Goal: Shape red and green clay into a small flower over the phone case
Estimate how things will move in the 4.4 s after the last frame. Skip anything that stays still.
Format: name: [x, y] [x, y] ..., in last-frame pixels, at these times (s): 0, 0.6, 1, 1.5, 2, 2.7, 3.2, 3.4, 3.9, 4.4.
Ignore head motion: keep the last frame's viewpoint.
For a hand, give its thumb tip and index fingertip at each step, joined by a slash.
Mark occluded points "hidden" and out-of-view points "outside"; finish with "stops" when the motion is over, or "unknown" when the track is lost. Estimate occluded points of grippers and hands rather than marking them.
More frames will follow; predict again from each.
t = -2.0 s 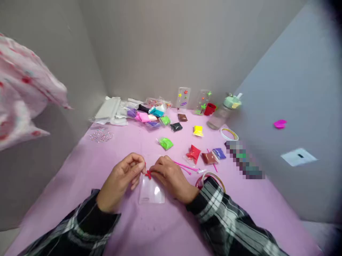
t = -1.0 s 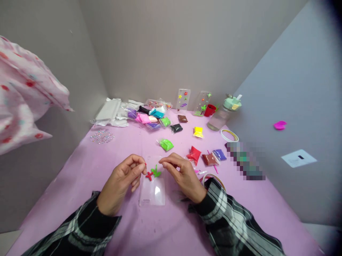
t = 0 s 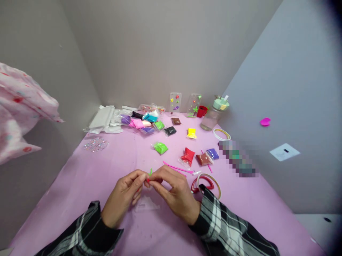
small lump of red clay: [148, 181] [135, 169] [131, 169] [132, 170] [132, 169] [132, 169] [132, 169] stops
tiny red clay petal: hidden [159, 167] [158, 169] [158, 172] [157, 175] [159, 173] [157, 172] [156, 172] hidden hidden
left hand: [148, 174]/[149, 184] [140, 168]/[143, 162] [136, 166]/[137, 160] [136, 165]/[136, 161] [135, 165]/[137, 162] [135, 166]/[137, 163] [135, 166]/[137, 162] [136, 167]/[138, 163] [139, 166]/[140, 163] [138, 166]/[141, 164]
right hand: [150, 182]/[148, 183] [160, 170]/[155, 168] [158, 170]/[162, 176] [161, 167]/[156, 166] [155, 176]/[158, 173] [155, 176]/[155, 175] [157, 171]/[161, 181] [156, 174]/[156, 175] [157, 172]/[158, 180] [154, 174]/[156, 179]

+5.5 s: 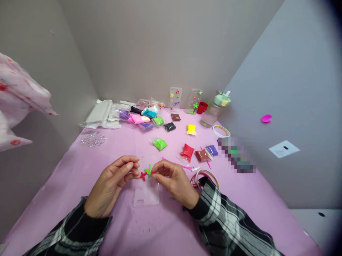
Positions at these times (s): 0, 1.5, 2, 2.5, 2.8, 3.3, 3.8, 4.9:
small lump of red clay: [133, 165] [149, 174] [150, 178] [130, 164] stops
tiny red clay petal: [152, 174] [152, 174] [156, 175] [156, 167] [152, 169] [154, 170] stops
left hand: [136, 164]/[138, 161] [148, 173]/[146, 174] [152, 178]/[148, 180] [131, 158]/[135, 165] [134, 159]/[137, 165] stops
right hand: [151, 175]/[152, 173] [148, 180]/[147, 175] [155, 177]/[155, 178] [157, 166]/[154, 164] [153, 171]/[150, 168] [155, 169]/[150, 168] [154, 171]/[150, 171] [152, 171]/[154, 175]

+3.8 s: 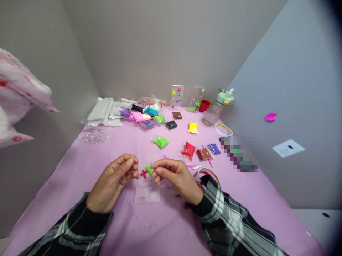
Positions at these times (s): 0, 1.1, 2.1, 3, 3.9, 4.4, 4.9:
tiny red clay petal: [154, 169] [155, 170] [154, 169] [153, 170] [147, 173] stops
right hand: [155, 169]/[151, 168] [154, 169]/[155, 172] [154, 169]/[155, 172] [152, 172]/[152, 171] [149, 175]/[146, 175] stops

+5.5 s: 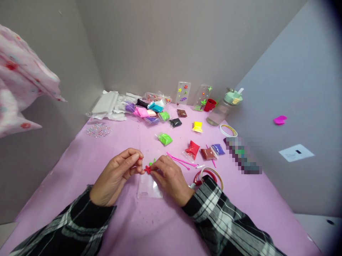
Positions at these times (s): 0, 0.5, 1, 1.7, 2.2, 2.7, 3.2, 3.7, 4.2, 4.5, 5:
small lump of red clay: hidden hidden hidden [149, 166] [165, 160] [168, 157] [168, 157] [167, 158] hidden hidden hidden
left hand: [141, 154]/[142, 160] [142, 154]/[142, 160] [142, 154]/[142, 160] [153, 168]/[151, 164] [148, 163]/[151, 162] [147, 167]/[151, 167] [146, 166]/[150, 168] [146, 165]/[154, 166] [146, 165]/[153, 169] [146, 165]/[154, 166] [145, 165]/[152, 170]
right hand: [151, 172]/[151, 172] [152, 171]/[150, 171] [153, 172]/[151, 171] [158, 163]/[153, 166] [162, 162]/[161, 160] [168, 158]/[166, 157] [168, 159]/[165, 157] [171, 162]/[162, 159] [165, 166]/[157, 165] [163, 167]/[156, 166] [162, 168]/[156, 168]

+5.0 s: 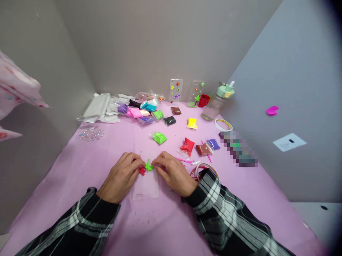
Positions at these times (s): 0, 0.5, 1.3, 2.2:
left hand: [139, 166]/[146, 170] [137, 165]/[142, 165] [144, 173]/[145, 176] [144, 173]/[144, 176]
right hand: [157, 167]/[150, 168] [156, 169]/[151, 168] [148, 172]/[146, 173] [150, 179]/[148, 179]

